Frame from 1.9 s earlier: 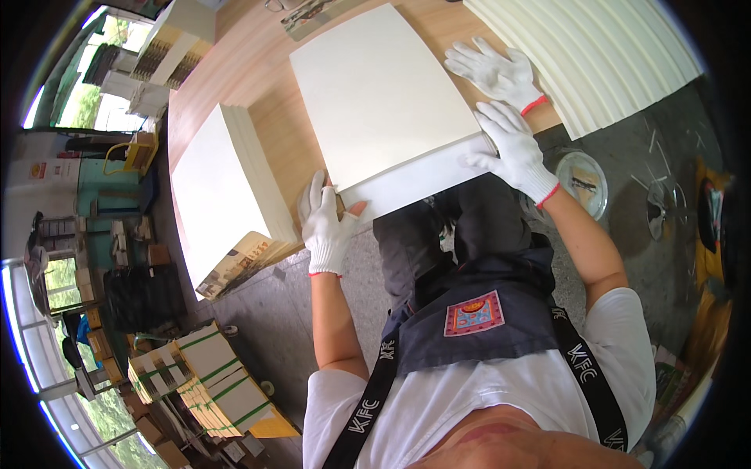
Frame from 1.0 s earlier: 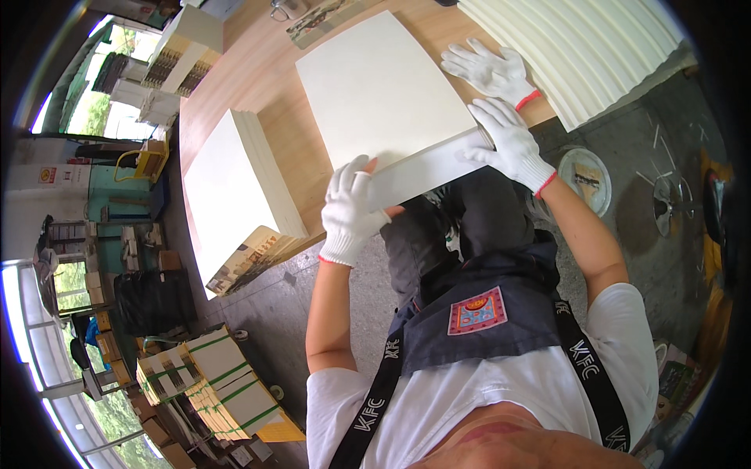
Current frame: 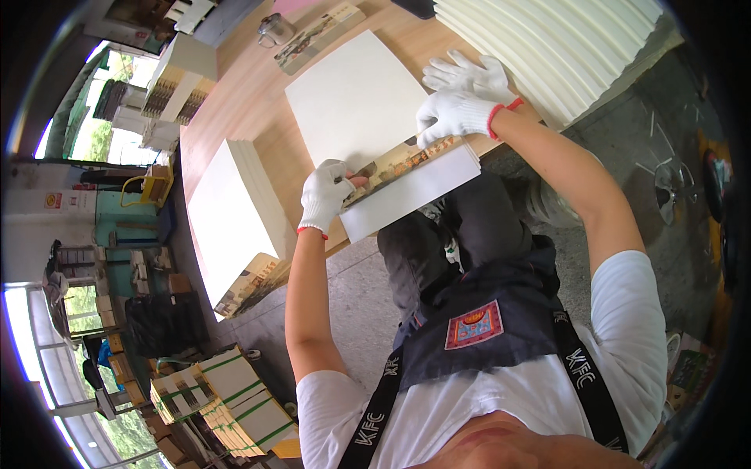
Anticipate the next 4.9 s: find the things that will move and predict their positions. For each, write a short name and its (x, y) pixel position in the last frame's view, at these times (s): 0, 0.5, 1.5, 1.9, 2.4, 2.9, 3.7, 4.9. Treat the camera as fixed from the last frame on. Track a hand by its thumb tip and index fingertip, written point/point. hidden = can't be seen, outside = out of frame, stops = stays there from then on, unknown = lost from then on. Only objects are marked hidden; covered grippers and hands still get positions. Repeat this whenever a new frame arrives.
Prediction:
white paper block: (358, 103) (361, 97) (349, 93) (346, 103) (352, 104) (364, 105) (335, 106) (221, 223)
white glove with red cuff: (475, 77) (475, 77) (350, 207) (361, 203) (422, 165) (489, 104) stops
printed paper spine strip: (399, 162) (390, 169) (410, 150) (437, 142) (363, 186) (371, 175) (365, 142) (254, 271)
left hand: (362, 180)/(352, 181) (361, 185)/(378, 128) (374, 166)/(429, 143) (374, 161)/(430, 143) (361, 173)/(421, 146) (404, 190)/(414, 162) (308, 159)/(313, 155) (225, 288)/(205, 281)
right hand: (422, 145)/(433, 133) (422, 145)/(431, 137) (373, 207)/(366, 196) (383, 203)/(376, 194) (441, 171)/(431, 160) (451, 134)/(448, 109) (399, 75)/(400, 89) (255, 212)/(267, 197)

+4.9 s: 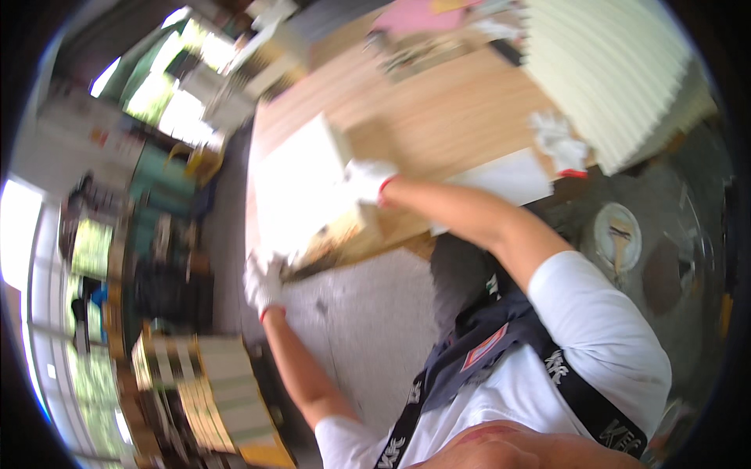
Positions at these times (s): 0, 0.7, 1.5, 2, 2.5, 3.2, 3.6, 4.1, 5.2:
white paper block: (300, 188) (331, 167) stops
white paper block: hidden hidden hidden outside (462, 136) stops
printed paper spine strip: (499, 182) (499, 182) (499, 182) (499, 182) (499, 182) (491, 194) stops
left hand: (275, 257)/(253, 245) (622, 41)/(631, 14) unknown
right hand: (339, 187)/(350, 179) (497, 174)/(493, 175) (539, 186)/(530, 190) (551, 140)/(532, 142) (508, 116)/(508, 124) (532, 179)/(536, 144) (526, 191)/(533, 149) stops

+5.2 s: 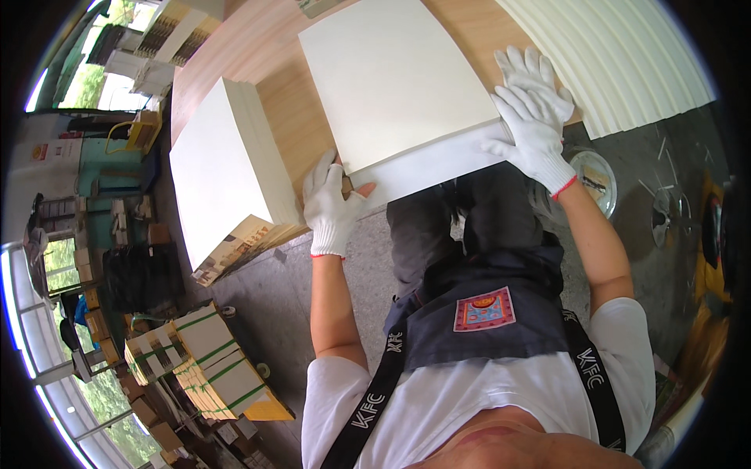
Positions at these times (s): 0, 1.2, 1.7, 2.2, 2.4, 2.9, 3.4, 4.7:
white paper block: (395, 80) (399, 77) (401, 76) (402, 74) (405, 72) (408, 59) (411, 54) (360, 54)
white glove with red cuff: (535, 80) (535, 80) (535, 80) (535, 80) (535, 80) (535, 80) (535, 80) (361, 189)
printed paper spine strip: (428, 163) (442, 164) (448, 165) (448, 155) (455, 154) (434, 130) (428, 134) (427, 125)
left hand: (370, 187)/(342, 165) (399, 193)/(383, 147) (394, 195)/(384, 143) (385, 187)/(385, 141) (379, 172)/(384, 146) (373, 143)/(356, 140) (376, 144)/(384, 103) (396, 128)/(447, 116)
right hand: (487, 143)/(498, 93) (483, 142)/(486, 96) (461, 128)/(468, 109) (449, 107)/(478, 111) (442, 110)/(472, 113) (454, 112)/(464, 105) (455, 110)/(460, 105) (372, 168)/(370, 166)

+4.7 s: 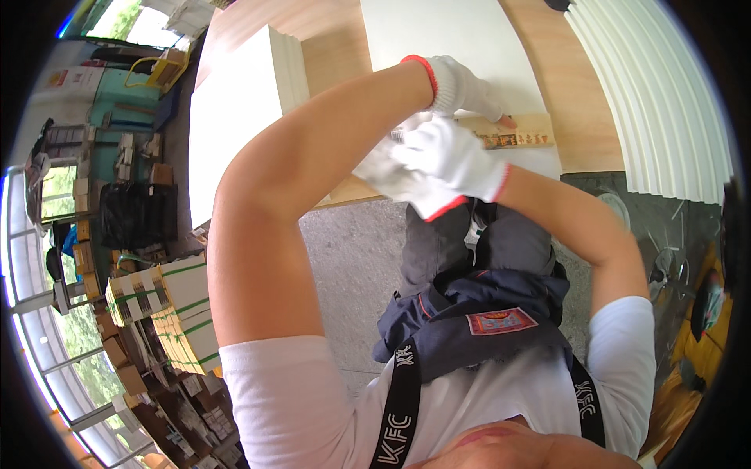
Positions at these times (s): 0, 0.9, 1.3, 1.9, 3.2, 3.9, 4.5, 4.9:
white paper block: (446, 38) (509, 59) (547, 84) (470, 49) (190, 188) (222, 197) stops
white glove with red cuff: (399, 178) (587, 94) (598, 107) stops
printed paper spine strip: (493, 134) (499, 136) (489, 140) (468, 104) (252, 196) (229, 216) stops
left hand: (446, 123)/(500, 126) (445, 122)/(486, 119) (392, 154)/(404, 144) (374, 97)/(380, 94) (208, 204)/(203, 198) (372, 72)/(352, 6) unknown
right hand: (412, 158)/(410, 155) (569, 112)/(561, 84) (553, 123)/(560, 95) (507, 47)/(496, 59) (281, 113)/(311, 96) (467, 168)/(460, 119) (510, 178)/(512, 128) (537, 221)/(534, 172)

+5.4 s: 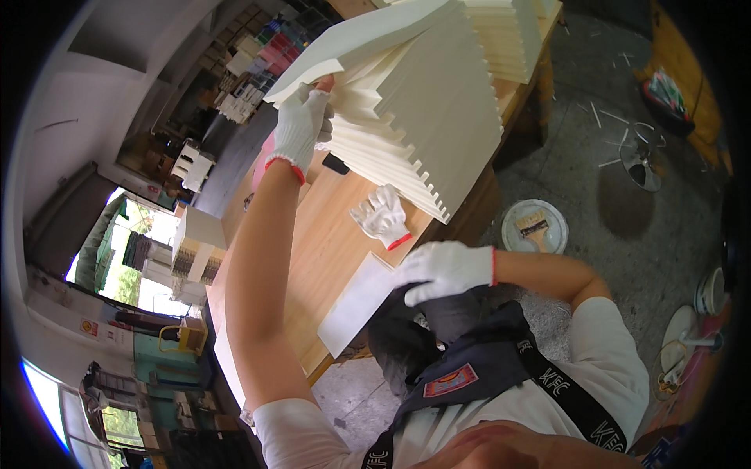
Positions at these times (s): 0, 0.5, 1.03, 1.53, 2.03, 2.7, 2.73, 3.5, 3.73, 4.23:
white paper block: (358, 42) (365, 28) (359, 35) (304, 175) (330, 270) stops
left hand: (329, 73)/(334, 93) (299, 67)/(322, 62) (319, 60)/(335, 53) (231, 243)/(243, 226) (305, 317)/(304, 305) (339, 341)/(317, 335) stops
right hand: (413, 298)/(397, 279) (374, 107)/(369, 67) outside (399, 173)/(379, 201) (363, 236)/(373, 217) (386, 273)/(381, 241) (391, 278)/(384, 244) unknown

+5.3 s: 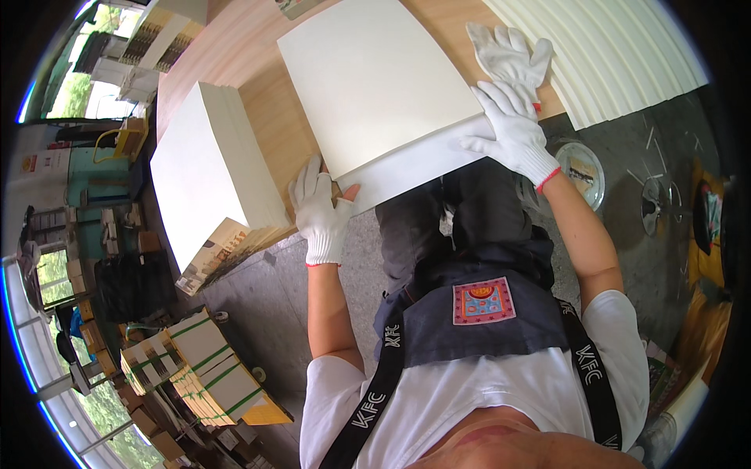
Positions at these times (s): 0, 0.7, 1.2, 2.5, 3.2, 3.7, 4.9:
white paper block: (378, 84) (374, 80) (371, 83) (368, 56) (362, 53) (369, 54) (369, 62)
white glove with red cuff: (512, 59) (512, 59) (512, 59) (512, 59) (484, 130) (343, 200) (523, 70)
printed paper spine strip: (417, 162) (420, 159) (441, 155) (410, 126) (390, 135) (412, 125) (359, 153)
left hand: (354, 189)/(327, 168) (377, 192)/(356, 149) (377, 188)/(384, 147) (362, 148)/(379, 98) (364, 141)/(415, 113) (392, 125)/(428, 111) (410, 148)/(419, 125)

